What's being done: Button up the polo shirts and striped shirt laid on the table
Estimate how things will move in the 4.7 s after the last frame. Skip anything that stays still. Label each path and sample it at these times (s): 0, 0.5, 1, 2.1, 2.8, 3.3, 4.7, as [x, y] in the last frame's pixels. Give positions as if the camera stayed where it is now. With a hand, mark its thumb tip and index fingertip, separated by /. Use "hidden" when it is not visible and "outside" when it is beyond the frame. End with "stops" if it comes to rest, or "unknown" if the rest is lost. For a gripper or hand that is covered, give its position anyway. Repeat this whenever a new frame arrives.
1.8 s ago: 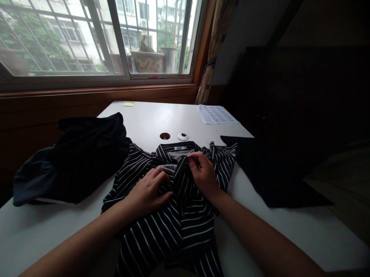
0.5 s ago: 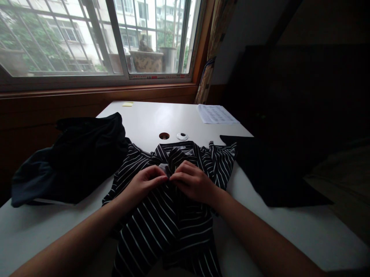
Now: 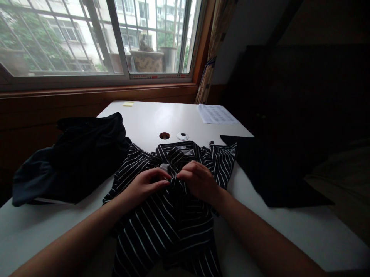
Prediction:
left hand: [170, 183]/[171, 180] [168, 187]/[168, 188] [171, 192]/[174, 186] [166, 189]/[170, 187] [163, 188]/[167, 184] [159, 184]/[159, 185] [164, 184]/[167, 181]
right hand: [184, 176]/[177, 179] [185, 179]/[178, 182] [183, 180]/[177, 184] [177, 181]/[168, 173] [178, 176]/[173, 173] [180, 173]/[176, 170] [180, 171]/[176, 168]

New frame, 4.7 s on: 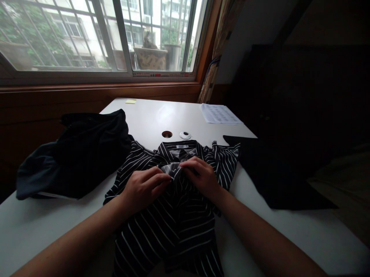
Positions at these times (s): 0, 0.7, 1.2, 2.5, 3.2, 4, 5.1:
black shirt with white stripes: [173, 205] [173, 204] [174, 204] [174, 199] [172, 196] [172, 194] [173, 193]
left hand: [167, 183]/[170, 179] [167, 187]/[175, 183] [167, 186]/[173, 186] [163, 171]/[165, 170] [179, 212]/[175, 194] [177, 201]/[180, 183] [161, 167]/[155, 165]
right hand: [184, 170]/[180, 166] [181, 172]/[181, 172] [184, 166]/[184, 167] [185, 184]/[174, 178] [183, 180]/[181, 183] [182, 165]/[186, 174] [186, 164]/[186, 164]

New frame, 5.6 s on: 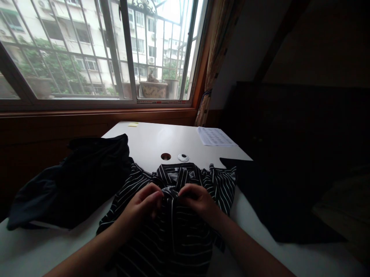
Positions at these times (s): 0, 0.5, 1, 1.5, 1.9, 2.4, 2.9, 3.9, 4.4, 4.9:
black shirt with white stripes: [170, 222] [170, 222] [170, 221] [170, 220] [169, 217] [169, 214] [169, 212] [169, 210] stops
left hand: [161, 192]/[162, 198] [172, 209]/[171, 207] [172, 209]/[169, 212] [171, 209]/[166, 214] [170, 210]/[165, 214] [169, 212]/[165, 214] [169, 207]/[164, 212] [168, 210]/[169, 211] stops
right hand: [179, 200]/[178, 198] [177, 207]/[175, 205] [177, 208]/[175, 207] [177, 207]/[175, 206] [178, 207]/[175, 206] [177, 208]/[175, 208] [175, 209]/[173, 208] [179, 209]/[175, 209] [180, 208]/[175, 208] [176, 206]/[173, 206]

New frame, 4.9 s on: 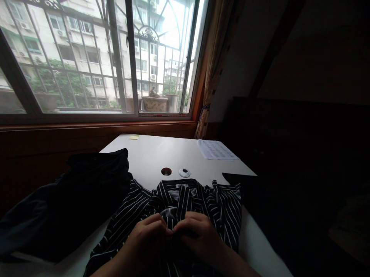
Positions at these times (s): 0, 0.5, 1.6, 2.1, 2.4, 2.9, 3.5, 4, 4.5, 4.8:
black shirt with white stripes: [171, 235] [170, 238] [169, 251] [169, 252] [169, 252] [170, 251] [171, 253] stops
left hand: [169, 235]/[168, 240] [168, 235]/[167, 241] [164, 248]/[168, 250] [163, 248]/[168, 244] [162, 245]/[167, 245] [164, 236]/[170, 237] [166, 234]/[170, 237] [162, 230]/[165, 234] [163, 232]/[167, 235] [163, 234]/[167, 236]
right hand: [178, 232]/[175, 233] [178, 234]/[176, 234] [180, 245]/[175, 239] [182, 259]/[168, 247] [182, 253]/[171, 246] [181, 241]/[176, 239] [180, 243]/[176, 240] [181, 236]/[177, 233] [179, 237]/[175, 228] [181, 234]/[175, 232]

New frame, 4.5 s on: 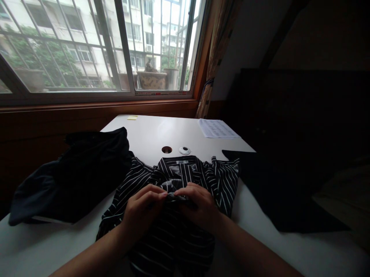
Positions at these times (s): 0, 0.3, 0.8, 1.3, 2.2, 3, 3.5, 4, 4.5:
left hand: [165, 198]/[169, 200] [165, 200]/[169, 201] [166, 205]/[170, 205] [153, 194]/[157, 195] [175, 253]/[179, 255] [160, 191]/[163, 198] [160, 197]/[170, 189] [171, 223]/[184, 221] [179, 225]/[177, 227]
right hand: [180, 202]/[176, 195] [181, 199]/[175, 198] [180, 206]/[174, 205] [180, 209]/[178, 207] [197, 197]/[176, 191] [190, 185]/[182, 180] [190, 190]/[181, 189] [189, 195]/[175, 185] [181, 200]/[173, 197]

